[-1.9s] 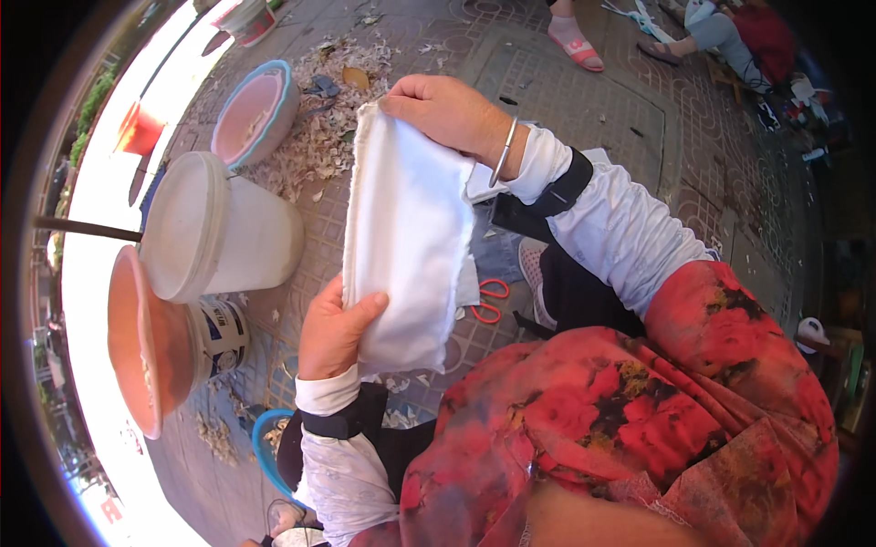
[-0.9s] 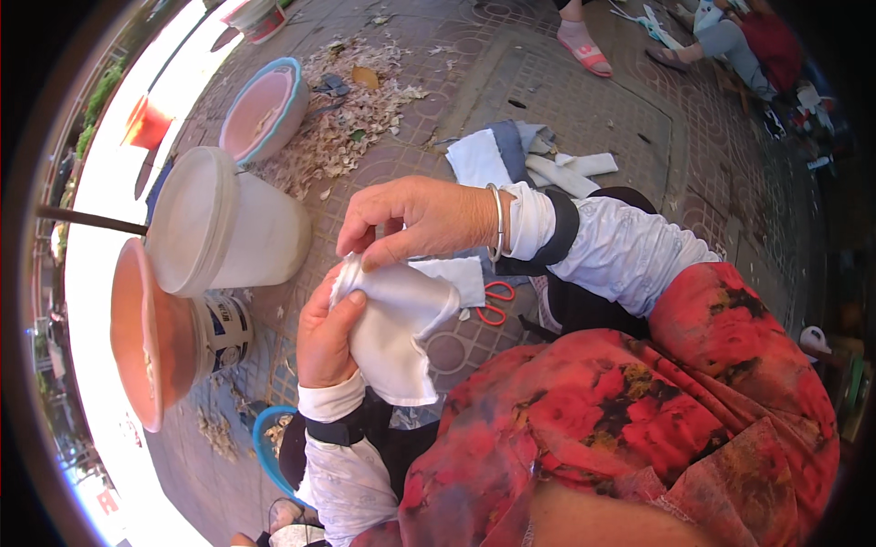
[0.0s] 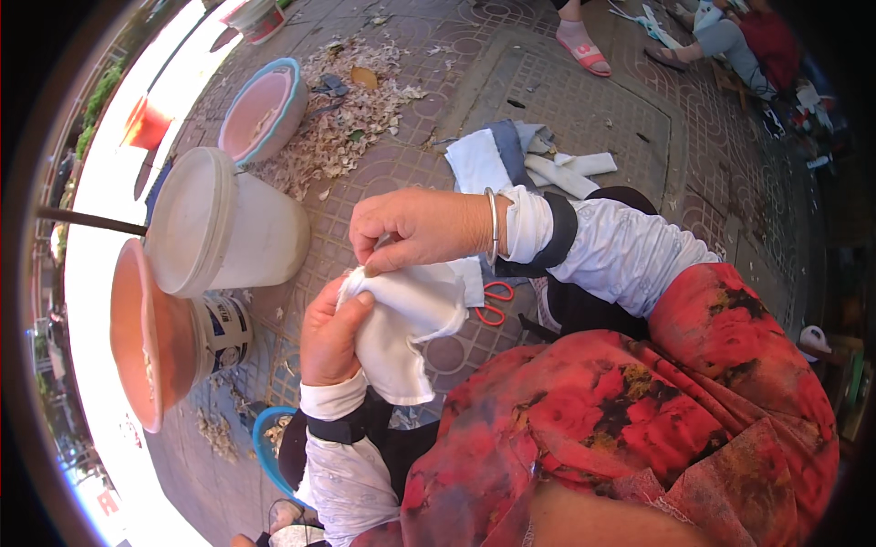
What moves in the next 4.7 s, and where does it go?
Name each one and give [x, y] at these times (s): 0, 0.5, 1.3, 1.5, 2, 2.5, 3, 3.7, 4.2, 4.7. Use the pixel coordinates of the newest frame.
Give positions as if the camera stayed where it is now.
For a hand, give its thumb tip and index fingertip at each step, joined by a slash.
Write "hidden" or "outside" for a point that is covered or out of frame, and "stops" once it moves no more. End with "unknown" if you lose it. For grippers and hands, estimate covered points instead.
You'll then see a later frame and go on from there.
white fleece-lined cloth piece: [400, 321] [388, 265] [358, 308] [355, 294] [346, 288] [356, 281] [430, 298] [399, 307] [416, 302] [391, 285]
left hand: [365, 295]/[372, 268] [342, 285]/[345, 270] [311, 277]/[321, 247] [313, 272]/[324, 248] [296, 271]/[311, 253] [334, 251]/[348, 242] [356, 228]/[387, 237] [359, 279]/[362, 262] [367, 273]/[376, 254] [337, 271]/[355, 252]
right hand: [372, 265]/[373, 255] [384, 182]/[391, 178] [371, 309]/[355, 288] [374, 308]/[367, 291] [426, 356]/[434, 323] [435, 345]/[379, 346] [391, 235]/[387, 234] [376, 184]/[391, 174] [370, 263]/[370, 254] [373, 221]/[368, 215]

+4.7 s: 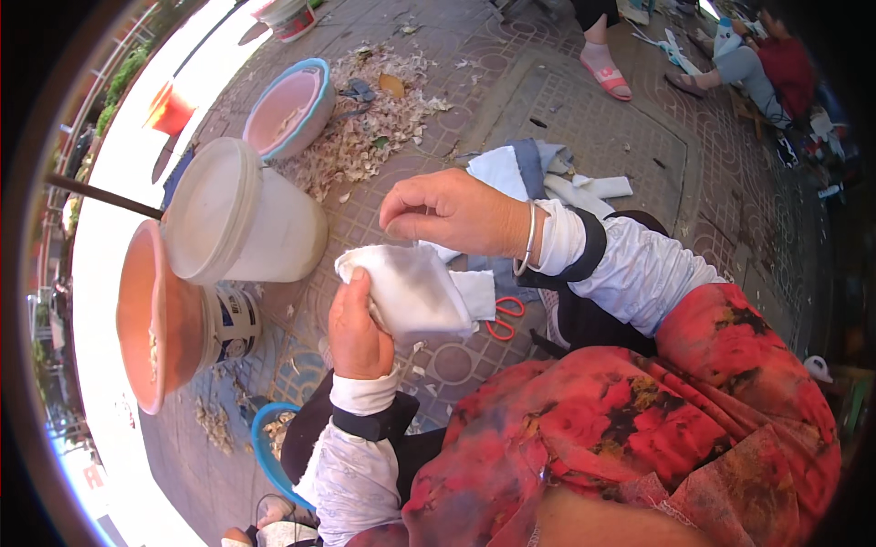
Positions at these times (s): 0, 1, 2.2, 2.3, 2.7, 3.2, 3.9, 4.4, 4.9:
white fleece-lined cloth piece: [411, 291] [407, 292] [435, 316] [441, 311] [433, 292] [444, 283] [441, 267] [421, 287] [436, 306]
left hand: [359, 273]/[377, 256] [360, 271]/[373, 255] [391, 286]/[406, 284] [396, 285]/[407, 283] [381, 283]/[388, 283] [389, 274]/[396, 267] [378, 273]/[385, 261] [365, 294]/[370, 267] [389, 297]/[393, 260]
right hand: [400, 227]/[394, 221] [421, 244]/[428, 239] [392, 283]/[395, 274] [393, 277]/[395, 269] [393, 244]/[399, 240] [393, 222]/[396, 223] [412, 169]/[415, 179] [413, 174]/[414, 168] [399, 256]/[396, 246]

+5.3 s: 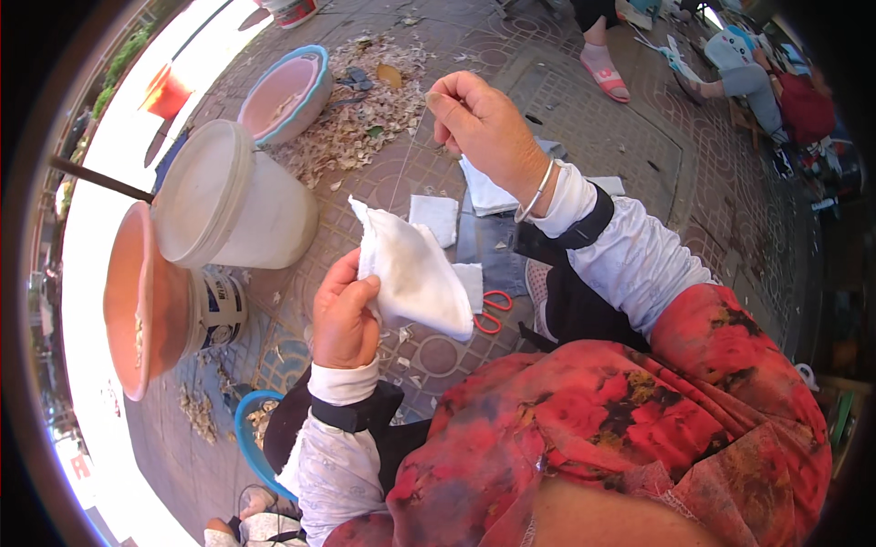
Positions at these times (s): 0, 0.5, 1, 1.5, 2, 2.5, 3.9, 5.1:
white fleece-lined cloth piece: [412, 273] [425, 282] [430, 295] [418, 283] [431, 293] [431, 279] [418, 309] [419, 306]
left hand: [371, 281]/[374, 244] [373, 283]/[372, 240] [389, 283]/[376, 234] [378, 280]/[366, 235] [388, 279]/[378, 242] [387, 279]/[377, 240] [370, 273]/[378, 255] [372, 276]/[379, 260]
right hand: [435, 99]/[436, 108] [394, 247]/[389, 235] [398, 261]/[402, 250] [407, 181]/[407, 175] [401, 265]/[408, 254] [397, 204]/[400, 204] [396, 238]/[393, 230] [392, 247]/[391, 239]

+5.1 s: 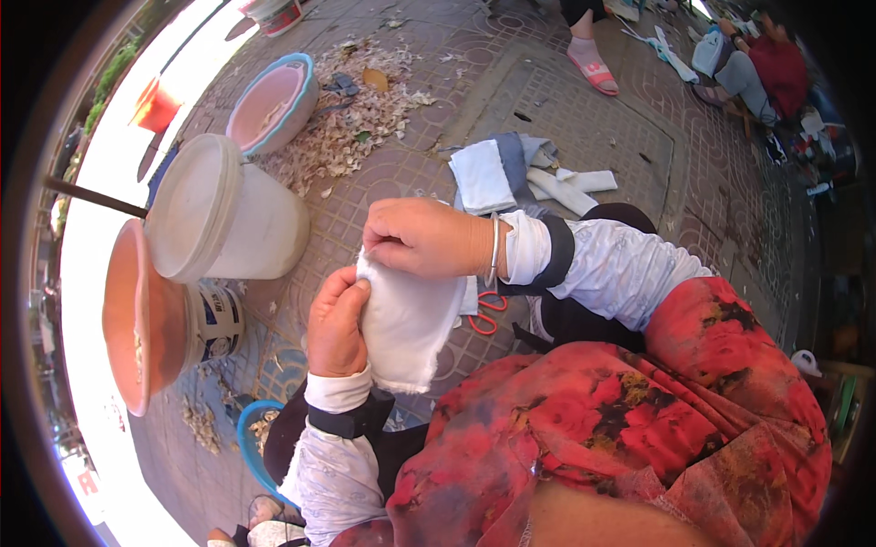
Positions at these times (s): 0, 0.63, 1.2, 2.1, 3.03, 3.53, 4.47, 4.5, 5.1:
white fleece-lined cloth piece: [408, 315] [385, 304] [391, 323] [373, 287] [422, 321] [416, 288] [397, 275] [396, 275] [387, 286]
left hand: [360, 286]/[367, 270] [324, 275]/[329, 259] [337, 285]/[346, 276] [354, 291]/[362, 283] [397, 291]/[400, 286] [364, 305]/[365, 296] [308, 280]/[317, 260] [307, 281]/[317, 260] [308, 282]/[323, 257]
right hand: [378, 257]/[376, 249] [388, 284]/[381, 271] [377, 173]/[375, 166] [426, 348]/[310, 303] [415, 274]/[389, 254] [406, 235]/[408, 227] [392, 203]/[391, 192] [391, 211]/[388, 202] [383, 196]/[383, 190]

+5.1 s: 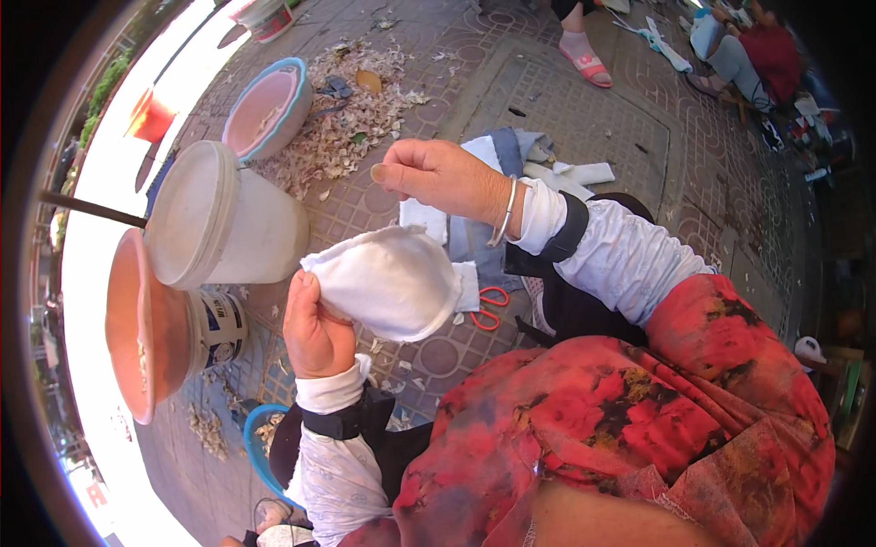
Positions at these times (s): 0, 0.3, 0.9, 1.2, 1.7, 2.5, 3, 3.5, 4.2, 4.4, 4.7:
white fleece-lined cloth piece: [387, 282] [376, 291] [406, 246] [427, 227] [447, 178] [374, 232] [459, 163] [467, 168] [473, 180] stops
white fleece-lined cloth piece: [465, 287] [465, 287] [465, 287] [465, 287] [465, 287] [465, 287] [465, 287] [465, 287] [428, 288] [409, 291] [358, 258]
left hand: [309, 280]/[323, 255] [301, 280]/[315, 264] [316, 269]/[324, 255] [380, 273]/[385, 272] [391, 255]/[394, 252] [373, 253]/[368, 231] [343, 260]/[345, 259] [332, 285]/[336, 288] [336, 298]/[339, 300] [334, 296]/[335, 298] [319, 282]/[311, 274]
right hand: [381, 193]/[380, 186] [399, 267]/[394, 252] [444, 185]/[434, 172] [445, 168]/[443, 160] [432, 143]/[414, 148] [410, 205]/[393, 192] [455, 139]/[447, 130] [468, 164]/[461, 157] [435, 286]/[434, 283] [413, 293]/[409, 289] [368, 259]/[363, 252]

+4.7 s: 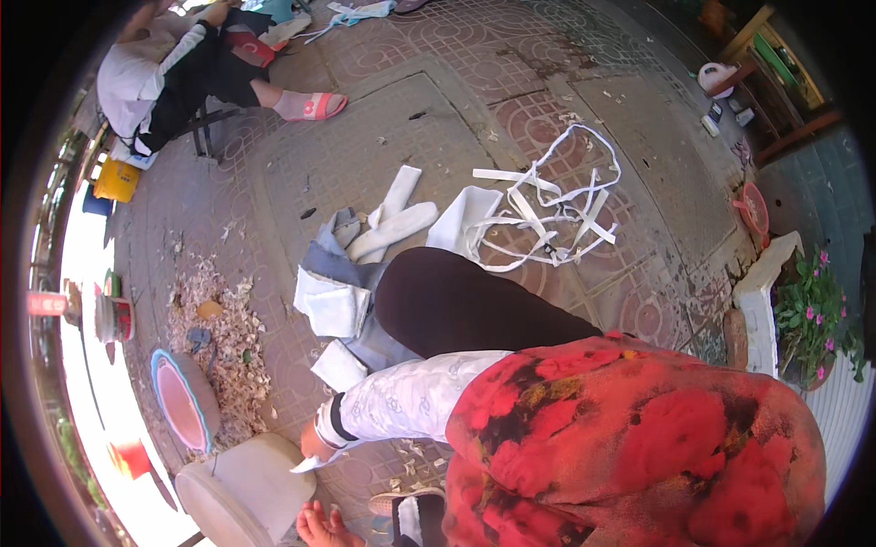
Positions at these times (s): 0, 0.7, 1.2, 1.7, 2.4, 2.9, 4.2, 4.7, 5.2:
white fleece-lined cloth piece: [323, 458] [309, 546] outside outside outside outside outside outside outside
left hand: [315, 510]/[308, 507] [281, 518]/[270, 504] [267, 516]/[261, 503] [287, 514]/[272, 494] [296, 507]/[277, 480] [277, 513]/[269, 490] [273, 512]/[270, 501] [301, 462]/[269, 455] [304, 473]/[303, 459]
right hand: [332, 444]/[325, 441] [307, 504]/[293, 490] [223, 451]/[238, 443] [286, 519]/[268, 506] [216, 417]/[233, 403] [293, 501]/[281, 487] [288, 473]/[284, 458] [295, 447]/[286, 442] [282, 466]/[280, 455]

